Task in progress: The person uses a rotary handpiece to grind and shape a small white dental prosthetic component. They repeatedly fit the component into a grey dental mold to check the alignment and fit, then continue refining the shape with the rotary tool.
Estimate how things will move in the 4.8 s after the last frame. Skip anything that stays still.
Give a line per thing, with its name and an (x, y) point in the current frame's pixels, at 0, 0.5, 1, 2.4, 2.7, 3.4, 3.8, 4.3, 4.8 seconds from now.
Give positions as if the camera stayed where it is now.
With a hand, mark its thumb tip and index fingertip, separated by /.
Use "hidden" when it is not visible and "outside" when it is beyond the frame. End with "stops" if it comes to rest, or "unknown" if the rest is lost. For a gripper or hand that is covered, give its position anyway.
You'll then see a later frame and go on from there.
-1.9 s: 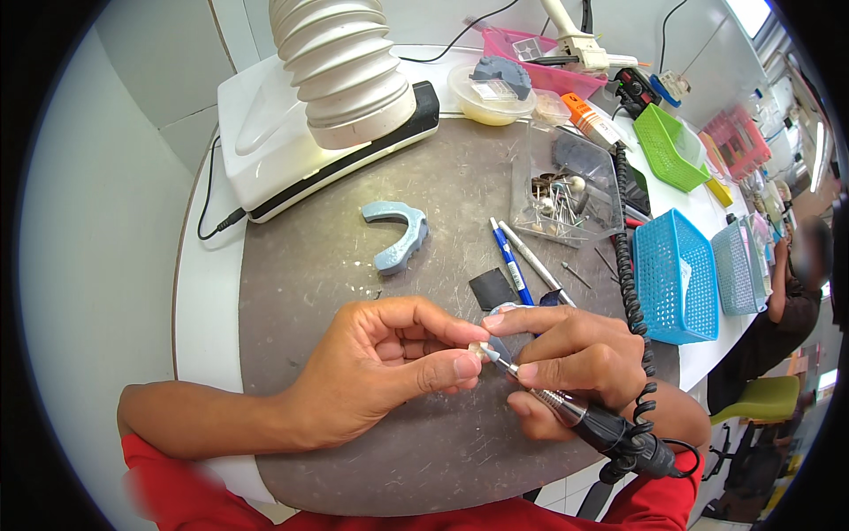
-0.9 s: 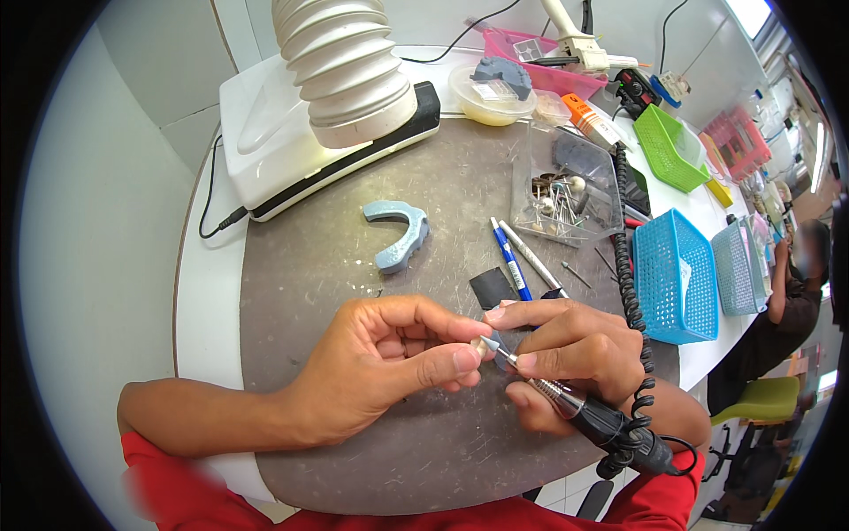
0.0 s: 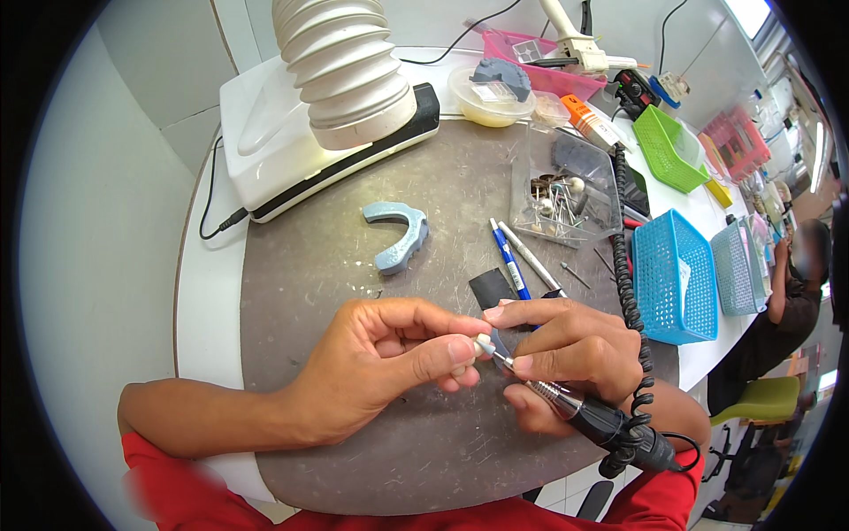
black and silver rotary handpiece: (590, 416) (592, 414) (592, 413) (592, 413) (591, 411) (596, 414) (622, 371) (602, 350) (588, 381)
right hand: (502, 393)/(520, 366) (501, 388)/(522, 361) (502, 389)/(523, 361) (501, 392)/(524, 363) (500, 386)/(523, 361) (506, 390)/(528, 359) (521, 365)/(542, 319) (504, 331)/(521, 298) (486, 362)/(511, 322)

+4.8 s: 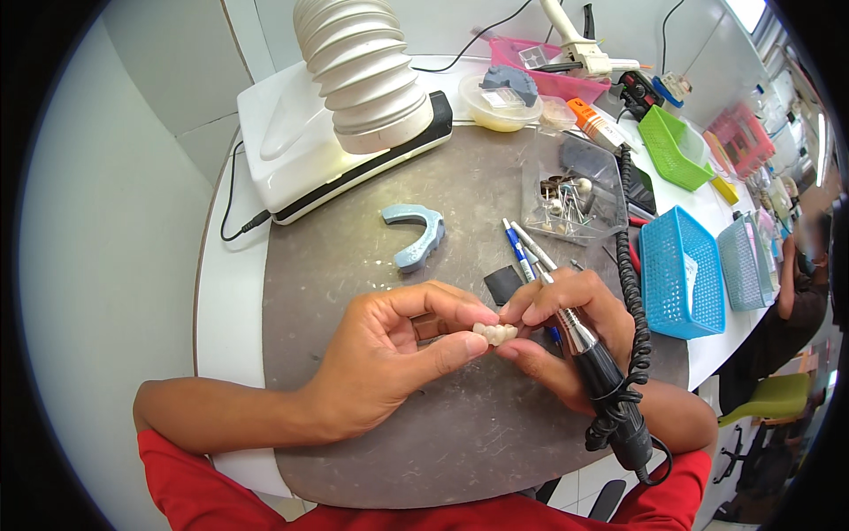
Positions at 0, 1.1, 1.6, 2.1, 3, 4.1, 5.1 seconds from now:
black and silver rotary handpiece: (598, 369) (607, 349) (607, 350) (606, 376) (661, 318) (613, 332) (616, 329)
small white dental bridge: (495, 333) (501, 342) (501, 339) (524, 344) (573, 265) (527, 281) (529, 280)
grey dental arch mold: (516, 347) (516, 347) (516, 347) (516, 347) (516, 347) (494, 276) (488, 269)
left hand: (476, 346)/(489, 321) (464, 327)/(497, 332) (476, 341)/(493, 335) (509, 342)/(516, 338) (452, 284)/(485, 264) (490, 289)/(492, 282) (474, 295)/(470, 211)
right hand: (501, 353)/(525, 314) (516, 351)/(536, 317) (517, 352)/(538, 316) (523, 359)/(558, 340) (589, 280)/(613, 258) (542, 287)/(563, 276) (539, 293)/(563, 273)

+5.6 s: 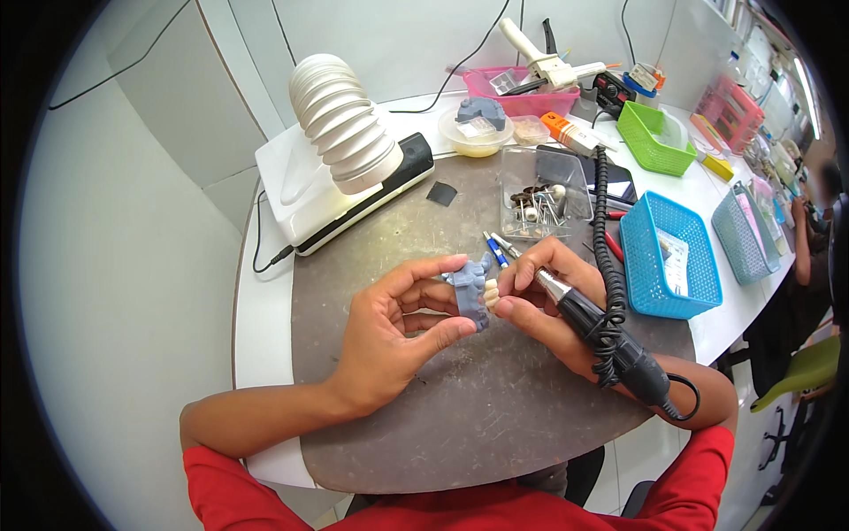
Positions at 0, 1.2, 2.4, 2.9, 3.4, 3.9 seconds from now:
black and silver rotary handpiece: (585, 316) (579, 320) (590, 327) (574, 347) (598, 331) (592, 327)
small white dental bridge: (491, 293) (488, 310) (492, 321) (482, 312) (475, 318) (481, 331)
grey dental arch mold: (470, 293) (473, 301) (477, 304) (465, 303) (477, 328) (479, 342)
left hand: (472, 327)/(462, 261) (474, 338)/(473, 270) (472, 345)/(480, 276) (482, 337)/(449, 282) (473, 353)/(475, 307) (478, 366)/(471, 319)
right hand: (504, 306)/(520, 284) (498, 318)/(511, 294) (504, 324)/(518, 295) (488, 348)/(509, 302) (511, 335)/(529, 296) (509, 338)/(523, 301)

